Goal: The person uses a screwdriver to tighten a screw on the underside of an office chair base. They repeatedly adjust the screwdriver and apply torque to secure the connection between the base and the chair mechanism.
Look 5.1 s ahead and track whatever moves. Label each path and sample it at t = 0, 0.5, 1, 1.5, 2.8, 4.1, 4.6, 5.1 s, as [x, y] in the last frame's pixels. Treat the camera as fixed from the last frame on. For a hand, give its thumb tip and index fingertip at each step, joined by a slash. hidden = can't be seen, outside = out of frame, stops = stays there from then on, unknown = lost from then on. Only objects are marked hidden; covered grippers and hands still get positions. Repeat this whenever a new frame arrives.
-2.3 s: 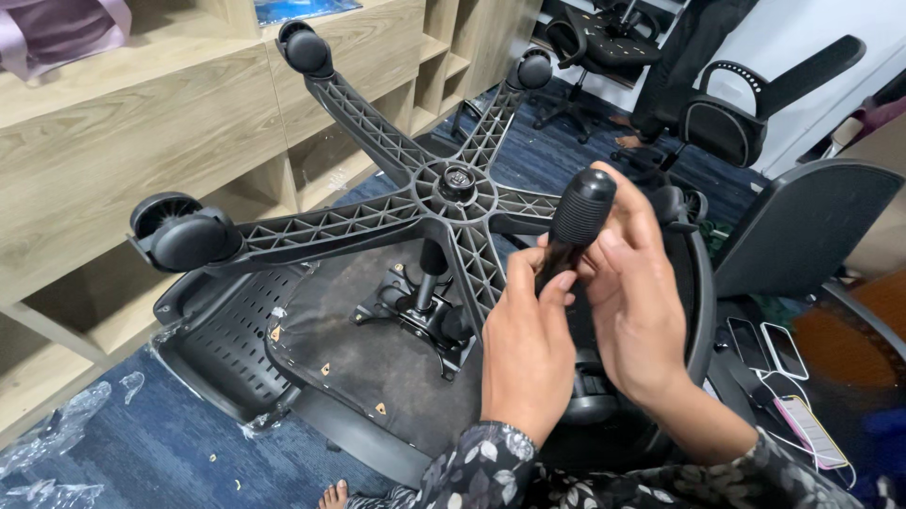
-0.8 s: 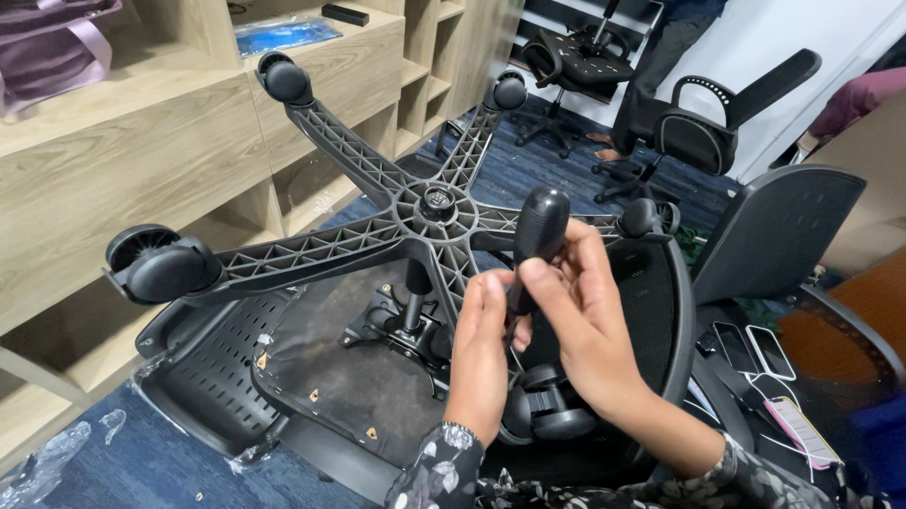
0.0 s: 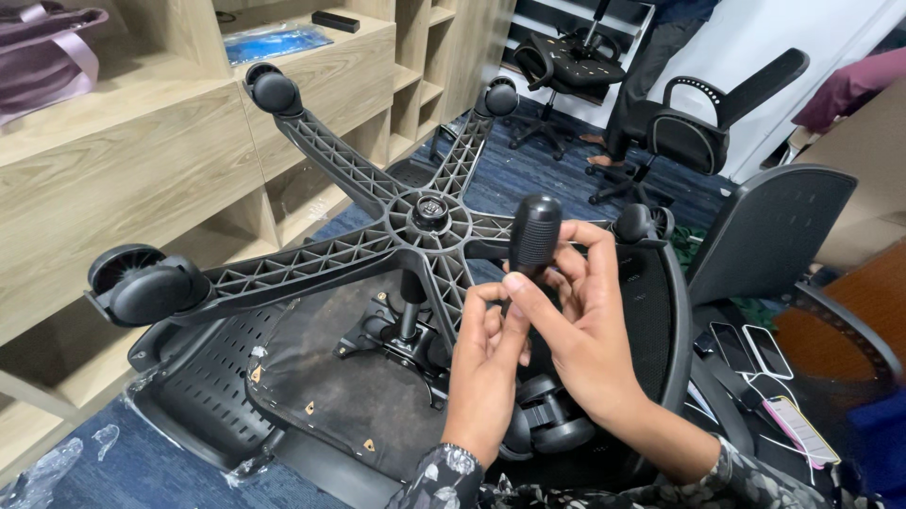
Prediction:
black screwdriver with ribbed handle: [529, 254] [537, 254] [523, 255] [543, 254] [548, 263] [545, 264] [562, 272] [562, 279]
left hand: [520, 303]/[527, 303] [516, 299]/[528, 298] [522, 298]/[531, 293] [513, 298]/[534, 295] [503, 293]/[538, 303] [508, 296]/[546, 312] [517, 297]/[540, 314] [548, 317]/[546, 302]
right hand: [519, 283]/[549, 230] [525, 277]/[536, 224] [542, 274]/[537, 228] [553, 275]/[554, 232] [552, 275]/[546, 239] [561, 282]/[538, 227] [544, 290]/[543, 235] [532, 289]/[559, 251]

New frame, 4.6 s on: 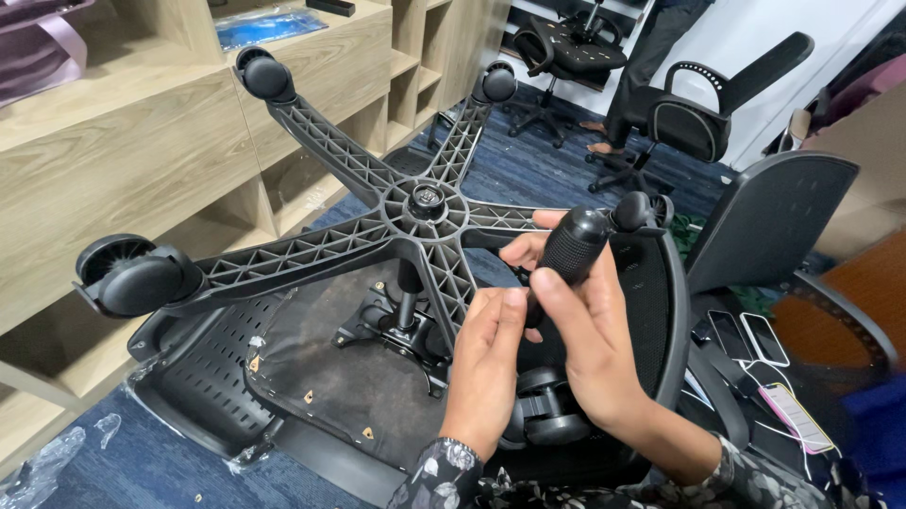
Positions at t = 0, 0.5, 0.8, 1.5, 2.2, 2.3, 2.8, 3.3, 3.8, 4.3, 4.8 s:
black screwdriver with ribbed handle: [563, 262] [564, 269] [547, 260] [537, 249] [537, 251] [542, 253] [531, 242] [561, 252] [562, 257] [543, 254] [540, 258]
left hand: [517, 287]/[541, 305] [549, 307]/[547, 292] [525, 294]/[546, 288] [526, 301]/[538, 277] [541, 298]/[533, 278] [541, 305]/[532, 288] [502, 283]/[527, 275] [517, 286]/[533, 287] [533, 295]/[548, 303] [534, 301]/[537, 286] [536, 303]/[533, 285]
right hand: [546, 280]/[544, 224] [533, 279]/[561, 240] [570, 279]/[537, 222] [556, 266]/[526, 232] [540, 270]/[538, 227] [529, 268]/[549, 220] [533, 270]/[534, 216] [553, 268]/[543, 214] [541, 276]/[548, 227] [524, 276]/[535, 227] [531, 279]/[551, 229]

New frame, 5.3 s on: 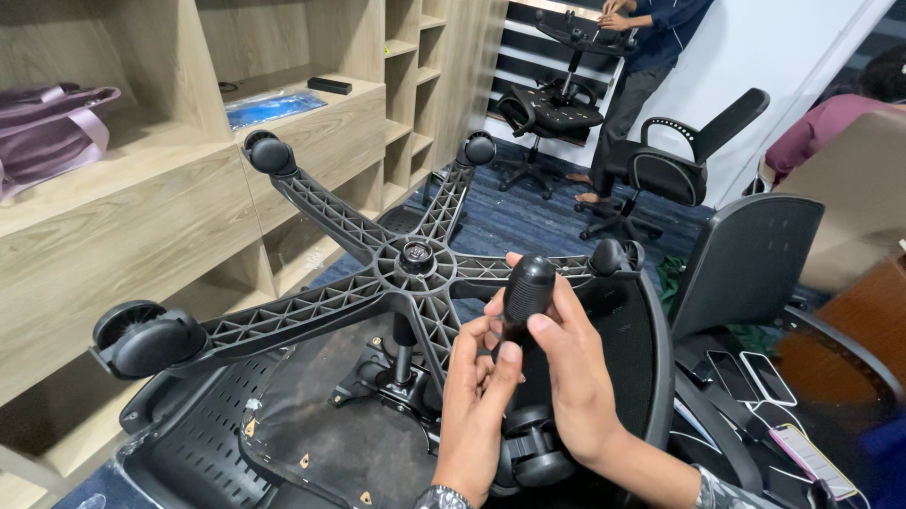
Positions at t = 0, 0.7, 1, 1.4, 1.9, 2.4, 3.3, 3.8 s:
left hand: [514, 348]/[512, 325] [513, 344]/[513, 328] [509, 341]/[531, 354] [526, 351]/[525, 346] [523, 354]/[506, 335] [533, 364]/[506, 328] [530, 355]/[514, 340] [520, 350]/[498, 332]
right hand: [538, 320]/[512, 262] [519, 323]/[520, 274] [545, 320]/[517, 262] [511, 326]/[522, 271] [497, 335]/[515, 275] [500, 326]/[502, 288] [504, 324]/[529, 270] [507, 326]/[523, 266]

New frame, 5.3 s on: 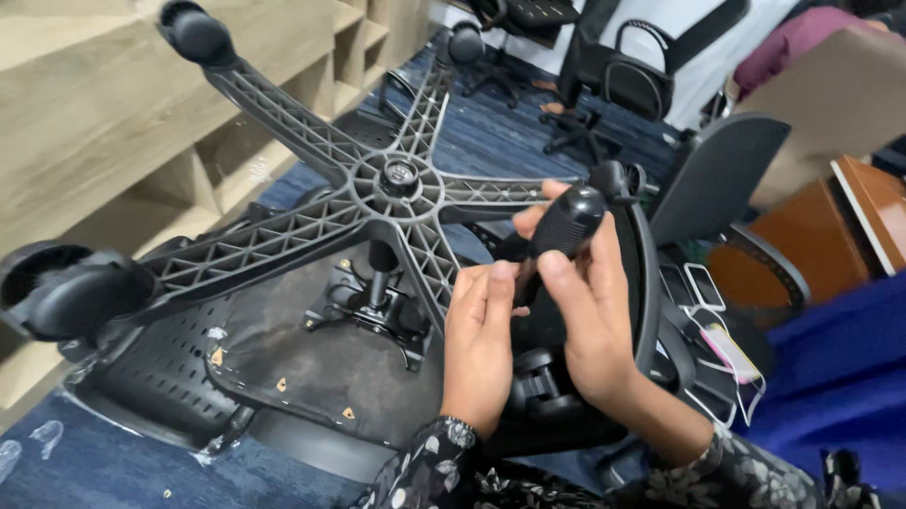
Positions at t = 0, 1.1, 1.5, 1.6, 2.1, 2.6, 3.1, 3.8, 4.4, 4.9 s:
black screwdriver with ribbed handle: [556, 242] [545, 245] [516, 228] [500, 218] [502, 238] [498, 241] [501, 263] [474, 255] [458, 243] [458, 247]
left hand: [501, 263]/[529, 262] [493, 276]/[514, 276] [483, 285]/[489, 274] [468, 279]/[485, 272] [461, 289]/[482, 272] [450, 282]/[493, 271] [444, 285]/[484, 289] [432, 290]/[473, 285] [432, 288]/[477, 302] [419, 295]/[456, 276]
right hand: [550, 257]/[553, 189] [536, 267]/[530, 201] [508, 259]/[506, 202] [519, 267]/[501, 207] [474, 275]/[501, 226] [482, 275]/[497, 224] [491, 287]/[487, 203] [471, 293]/[468, 215] [473, 283]/[464, 209] [419, 282]/[436, 238]

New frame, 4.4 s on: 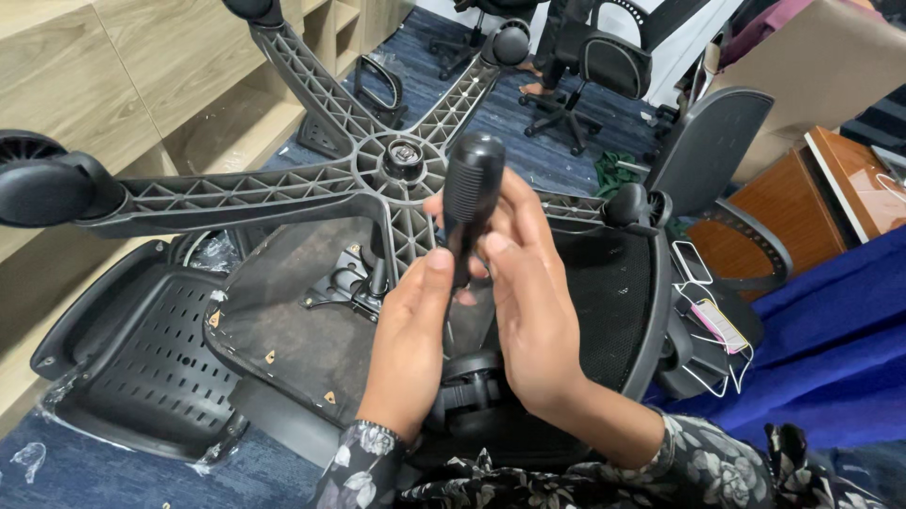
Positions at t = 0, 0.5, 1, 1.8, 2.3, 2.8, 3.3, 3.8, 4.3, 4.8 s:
black screwdriver with ribbed handle: [467, 205] [467, 209] [464, 196] [453, 204] [483, 211] [491, 191] [486, 193] [492, 195] [491, 191] [503, 207]
left hand: [440, 253]/[483, 270] [427, 261]/[461, 243] [457, 257]/[462, 243] [417, 244]/[456, 232] [440, 228]/[491, 276] [470, 247]/[494, 260] [467, 250]/[492, 268] [474, 251]/[495, 274] [472, 251]/[494, 273] [481, 263]/[506, 272]
right hand: [489, 240]/[476, 166] [432, 242]/[446, 199] [450, 224]/[467, 166] [432, 245]/[475, 169] [512, 225]/[479, 146] [462, 229]/[487, 179] [664, 115]/[633, 109] [630, 132]/[600, 106] [603, 118]/[566, 86] [556, 187]/[477, 141]

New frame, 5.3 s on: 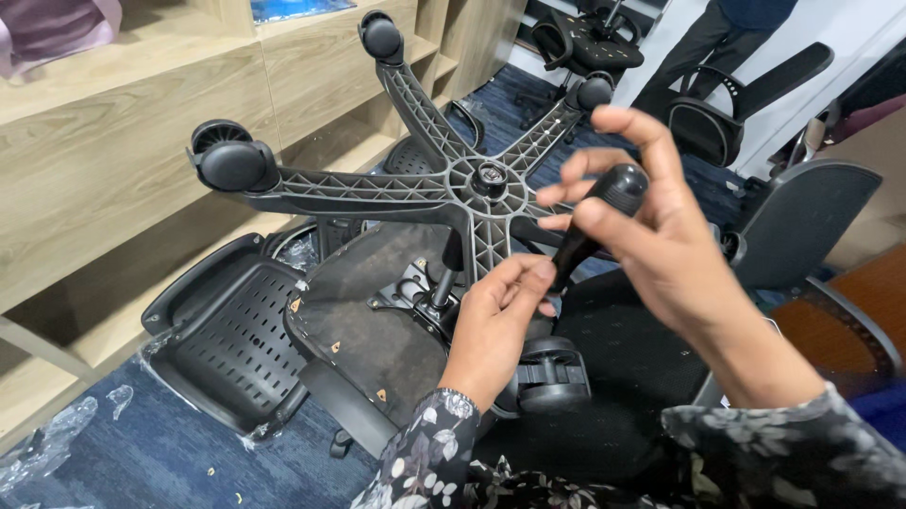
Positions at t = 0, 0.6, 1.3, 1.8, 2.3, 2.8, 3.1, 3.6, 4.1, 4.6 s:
black screwdriver with ribbed handle: [596, 221] [589, 225] [578, 233] [578, 234] [560, 233] [556, 223] [586, 220] [610, 268] [617, 237] [616, 227]
left hand: [548, 268]/[560, 279] [591, 285]/[551, 252] [565, 280]/[550, 223] [581, 273]/[558, 214] [561, 272]/[536, 222] [556, 250]/[552, 216] [563, 237]/[573, 225] [573, 231]/[618, 246] [620, 270]/[582, 240] [603, 252]/[583, 228]
right hand: [582, 208]/[596, 119] [579, 206]/[598, 176] [558, 251]/[562, 188] [569, 232]/[551, 183] [570, 244]/[558, 161] [587, 224]/[562, 157] [587, 225]/[589, 159] [638, 263]/[618, 224] [662, 219]/[631, 184] [660, 212]/[621, 171]

